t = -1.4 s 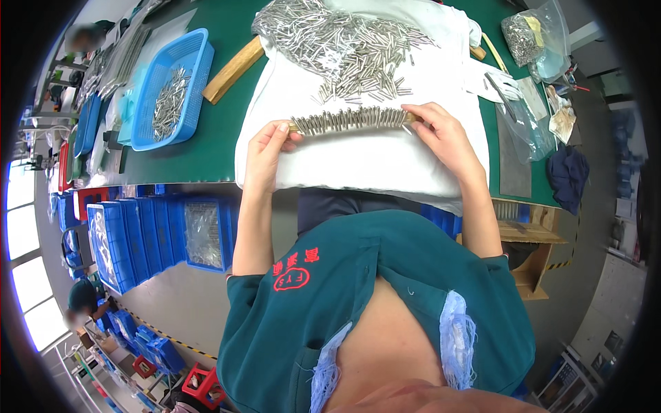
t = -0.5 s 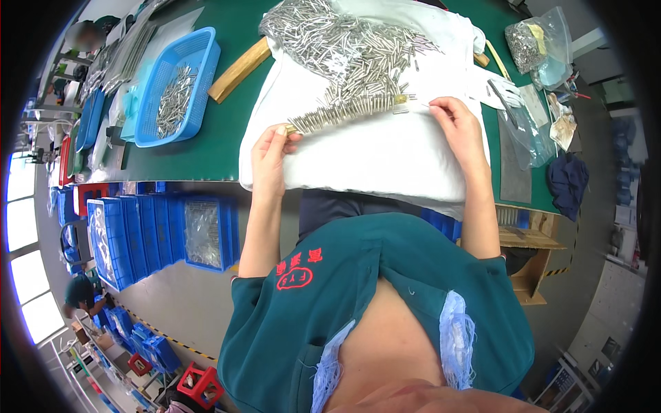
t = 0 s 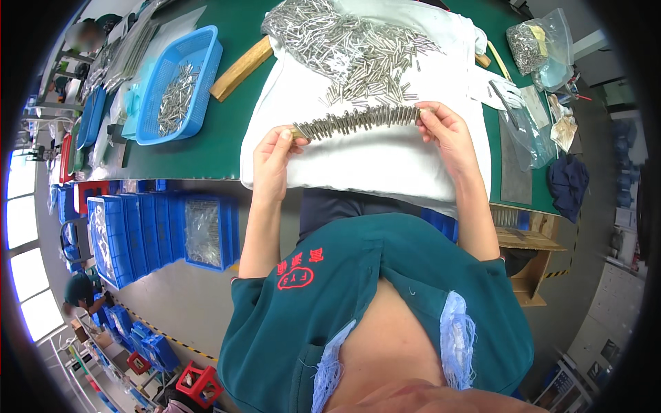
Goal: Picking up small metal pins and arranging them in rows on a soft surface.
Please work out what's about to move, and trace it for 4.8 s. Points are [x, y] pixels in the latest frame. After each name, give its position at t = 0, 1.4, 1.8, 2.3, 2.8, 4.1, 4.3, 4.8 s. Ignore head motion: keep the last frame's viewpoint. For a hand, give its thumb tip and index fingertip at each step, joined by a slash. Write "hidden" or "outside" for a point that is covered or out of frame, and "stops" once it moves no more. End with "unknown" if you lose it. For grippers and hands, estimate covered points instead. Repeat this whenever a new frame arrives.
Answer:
flat yellow magnetic stick: [357, 118] [390, 140] [390, 139] [389, 140] [386, 144] stops
long row of metal pins: [357, 120] [389, 145] [389, 145] [388, 145] [381, 147] stops
left hand: [284, 131]/[297, 128] [325, 152]/[331, 146] [321, 150]/[327, 144] [317, 149]/[326, 143] [308, 145]/[318, 144] stops
right hand: [420, 112]/[411, 105] [447, 136]/[441, 121] [449, 139]/[443, 125] [448, 141]/[443, 127] [445, 148]/[439, 132] [443, 144]/[429, 133] stops

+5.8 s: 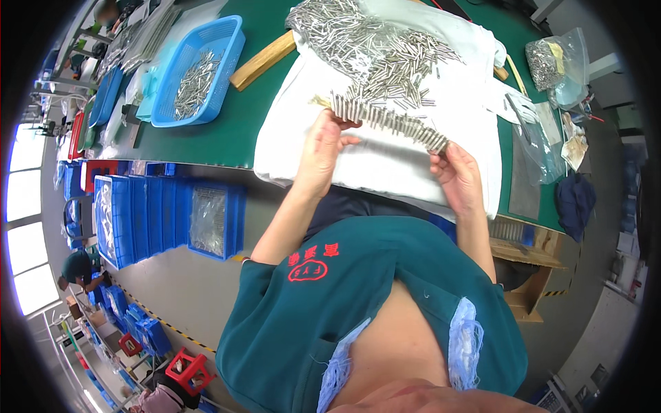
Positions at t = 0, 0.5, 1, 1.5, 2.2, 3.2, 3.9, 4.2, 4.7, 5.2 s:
flat yellow magnetic stick: [384, 120] [373, 146] [394, 160] [411, 139] [408, 140] [393, 142] [380, 144] [387, 140] [409, 143] [430, 136]
long row of metal pins: [388, 121] [373, 146] [396, 161] [415, 142] [413, 145] [396, 146] [382, 148] [391, 147] [414, 149] [434, 141]
left hand: [334, 117]/[350, 109] [373, 149]/[383, 141] [360, 172]/[374, 155] [331, 137]/[339, 121] [357, 152]/[369, 137] [389, 165]/[401, 148] [419, 181]/[435, 162] [408, 179]/[429, 155] [390, 178]/[410, 151] [361, 163]/[375, 137]
right hand: [447, 148]/[430, 140] [446, 140]/[414, 132] [453, 141]/[427, 145] [485, 144]/[459, 138] [484, 144]/[457, 139] [470, 144]/[442, 140] [454, 144]/[427, 139] [465, 145]/[436, 140] [487, 148]/[461, 140] [502, 148]/[479, 137]

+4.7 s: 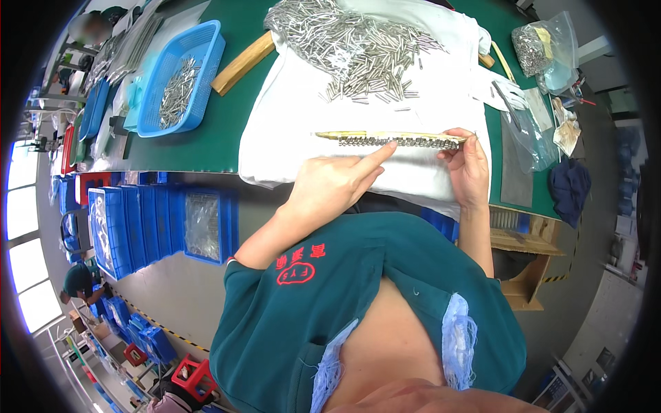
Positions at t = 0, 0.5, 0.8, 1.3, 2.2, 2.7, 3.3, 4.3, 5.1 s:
flat yellow magnetic stick: [393, 136] [414, 127] [405, 135] [397, 136] [384, 134] [386, 134] [385, 134] [386, 137] [240, 69]
long row of metal pins: [399, 142] [419, 133] [412, 137] [400, 137] [390, 136] [394, 136] [394, 136] [396, 137] [266, 55]
left hand: [374, 173]/[392, 145] [344, 161]/[355, 133] [332, 150]/[332, 118] [322, 142]/[319, 129] [314, 137]/[311, 128] [315, 137]/[314, 126] [317, 138]/[316, 127] [320, 139]/[318, 129] [215, 66]/[201, 53]
right hand: [474, 136]/[446, 130] [489, 135]/[465, 125] [479, 132]/[456, 126] [468, 133]/[445, 130] [458, 133]/[436, 130] [460, 133]/[438, 130] [460, 133]/[439, 130] [461, 134]/[441, 130] [335, 40]/[313, 56]

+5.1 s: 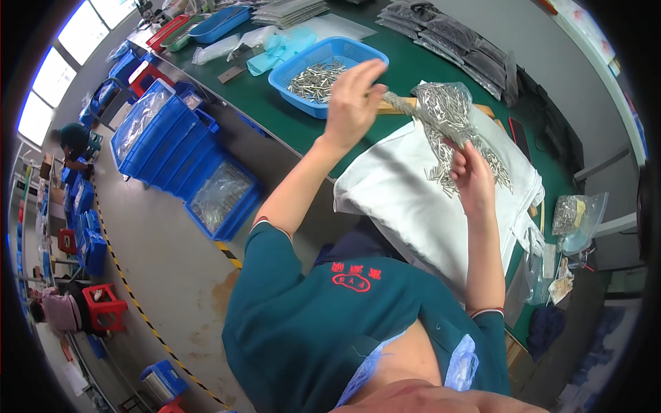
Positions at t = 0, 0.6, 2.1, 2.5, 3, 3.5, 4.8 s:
flat yellow magnetic stick: [420, 116] [367, 68] [512, 232] stops
left hand: [393, 94]/[392, 77] [350, 51]/[344, 55] [445, 154]/[449, 149] [462, 199]/[470, 187] [428, 185]/[439, 175] [437, 222]/[441, 214] [422, 211]/[429, 205]
right hand: [467, 142]/[444, 141] [401, 73]/[387, 78] [492, 262]/[503, 252] [463, 233]/[476, 221] [450, 220]/[451, 212] [450, 239]/[452, 236] [433, 231]/[442, 221]

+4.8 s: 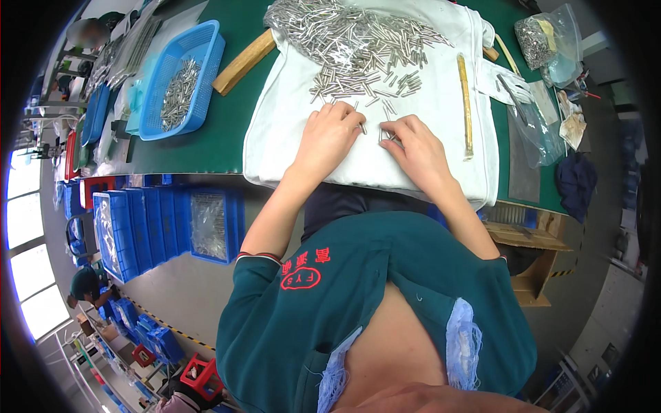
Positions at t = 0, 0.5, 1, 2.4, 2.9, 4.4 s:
small bunch of metal pins: [388, 135] [384, 137] [383, 138] [355, 148] stops
small bunch of metal pins: hidden hidden hidden hidden [387, 121] [376, 148]
left hand: [358, 132]/[360, 121] [358, 136]/[354, 130] [353, 121]/[347, 116] [348, 140]/[347, 126] [373, 96]/[372, 87] [326, 117]/[326, 108]
right hand: [384, 145]/[387, 128] [378, 147]/[381, 127] [375, 147]/[381, 128] [376, 134]/[379, 119] [393, 121]/[392, 113] [374, 158]/[375, 137]

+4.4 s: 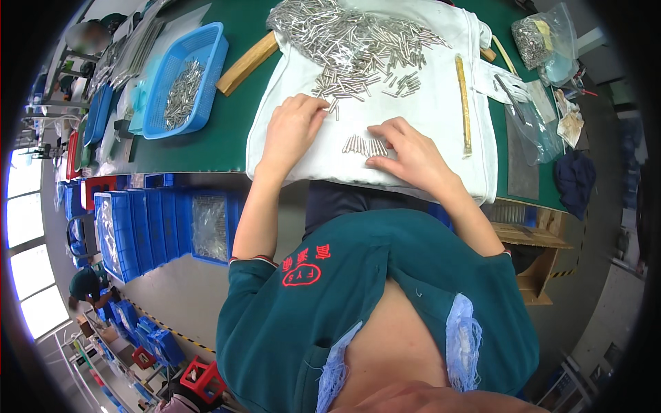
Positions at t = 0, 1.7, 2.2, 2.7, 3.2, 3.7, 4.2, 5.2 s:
left hand: [328, 117]/[327, 109] [372, 115]/[376, 106] [366, 121]/[360, 115] [371, 121]/[363, 115] [353, 97]/[341, 95] [367, 126]/[361, 119] [360, 121]/[352, 116] [370, 123]/[378, 119]
right hand: [375, 158]/[376, 137] [395, 121]/[388, 108] [385, 134]/[384, 118] [385, 132]/[386, 122] [371, 126]/[378, 113] [385, 124]/[385, 111] [374, 125]/[374, 112] [392, 131]/[398, 110]

